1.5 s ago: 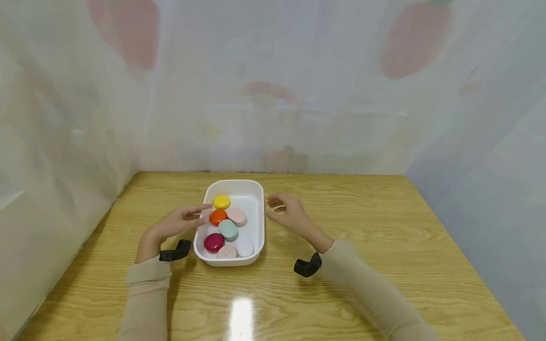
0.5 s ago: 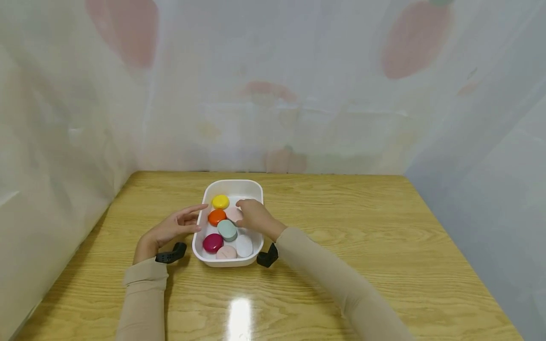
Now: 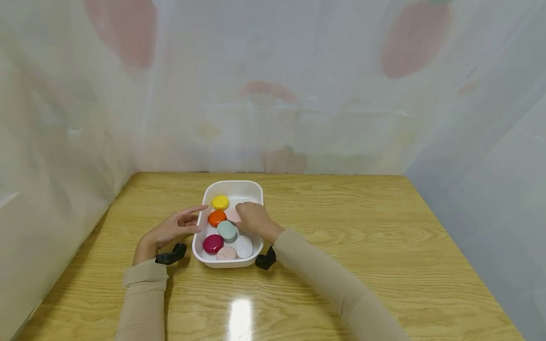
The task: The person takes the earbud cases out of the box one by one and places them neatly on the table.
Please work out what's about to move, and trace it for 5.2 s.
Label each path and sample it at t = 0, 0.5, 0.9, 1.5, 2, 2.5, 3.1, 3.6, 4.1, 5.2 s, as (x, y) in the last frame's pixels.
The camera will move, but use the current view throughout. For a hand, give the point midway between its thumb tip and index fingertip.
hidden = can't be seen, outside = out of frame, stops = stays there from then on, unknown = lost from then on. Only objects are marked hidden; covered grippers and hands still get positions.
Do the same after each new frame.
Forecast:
pink oval earbud case: (234, 216) (241, 207) (261, 200) (283, 203) stops
right hand: (234, 221) (241, 210) (260, 200) (281, 204) (282, 203) (284, 201) (267, 202) (243, 221) (227, 231) (225, 233)

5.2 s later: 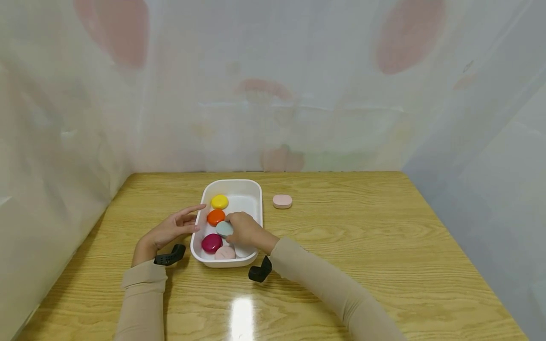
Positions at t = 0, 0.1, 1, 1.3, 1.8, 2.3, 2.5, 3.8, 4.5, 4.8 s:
mint green oval earbud case: (225, 228) (225, 228) (235, 217) (254, 210) (275, 209) (281, 218) (282, 217) (284, 211) stops
right hand: (223, 233) (223, 232) (235, 218) (254, 211) (275, 211) (280, 219) (281, 218) (287, 212) (263, 217) (244, 232)

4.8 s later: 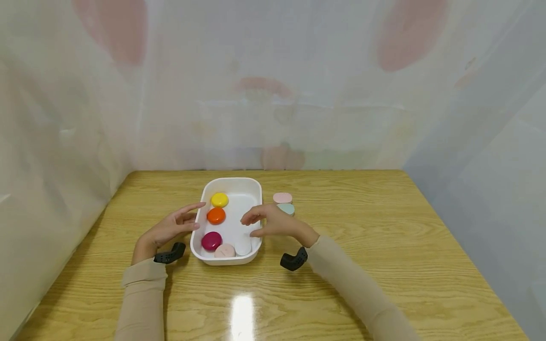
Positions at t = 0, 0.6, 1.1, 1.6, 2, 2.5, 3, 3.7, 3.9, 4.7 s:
white oval earbud case: (242, 245) (242, 245) (241, 245) (237, 235) (257, 220) (283, 224) stops
right hand: (244, 231) (240, 241) (239, 248) (238, 237) (258, 223) (283, 227) (288, 230) (289, 225) (289, 222) (233, 243)

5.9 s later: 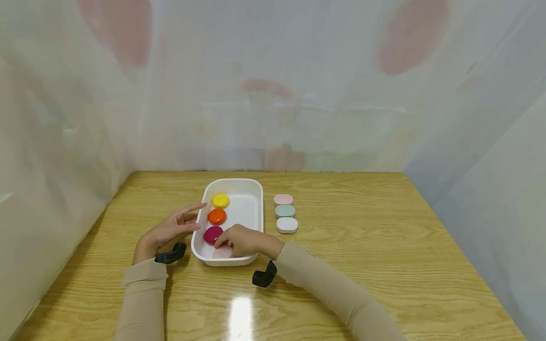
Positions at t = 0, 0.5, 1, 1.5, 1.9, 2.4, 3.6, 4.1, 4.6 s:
pink round earbud case: (223, 252) (220, 245) (246, 223) (278, 204) (296, 200) (301, 200) stops
right hand: (220, 255) (215, 247) (243, 225) (276, 206) (295, 199) (301, 200) (300, 200) (280, 199) (242, 221)

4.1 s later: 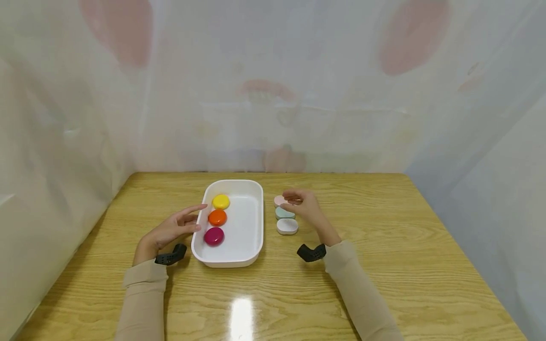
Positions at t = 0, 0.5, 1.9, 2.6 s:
right hand: (280, 200) (243, 222) (212, 240) (209, 240)

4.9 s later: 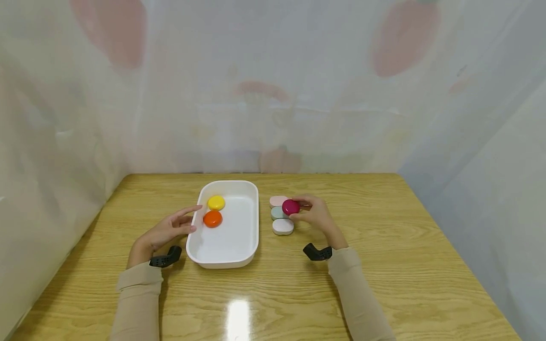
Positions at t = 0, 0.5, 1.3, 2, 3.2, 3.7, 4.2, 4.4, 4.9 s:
magenta round earbud case: (291, 207) (300, 213) (301, 218) stops
right hand: (290, 208) (299, 214) (300, 219) (297, 219) (291, 209) (267, 216) (226, 226) (215, 221) (207, 217)

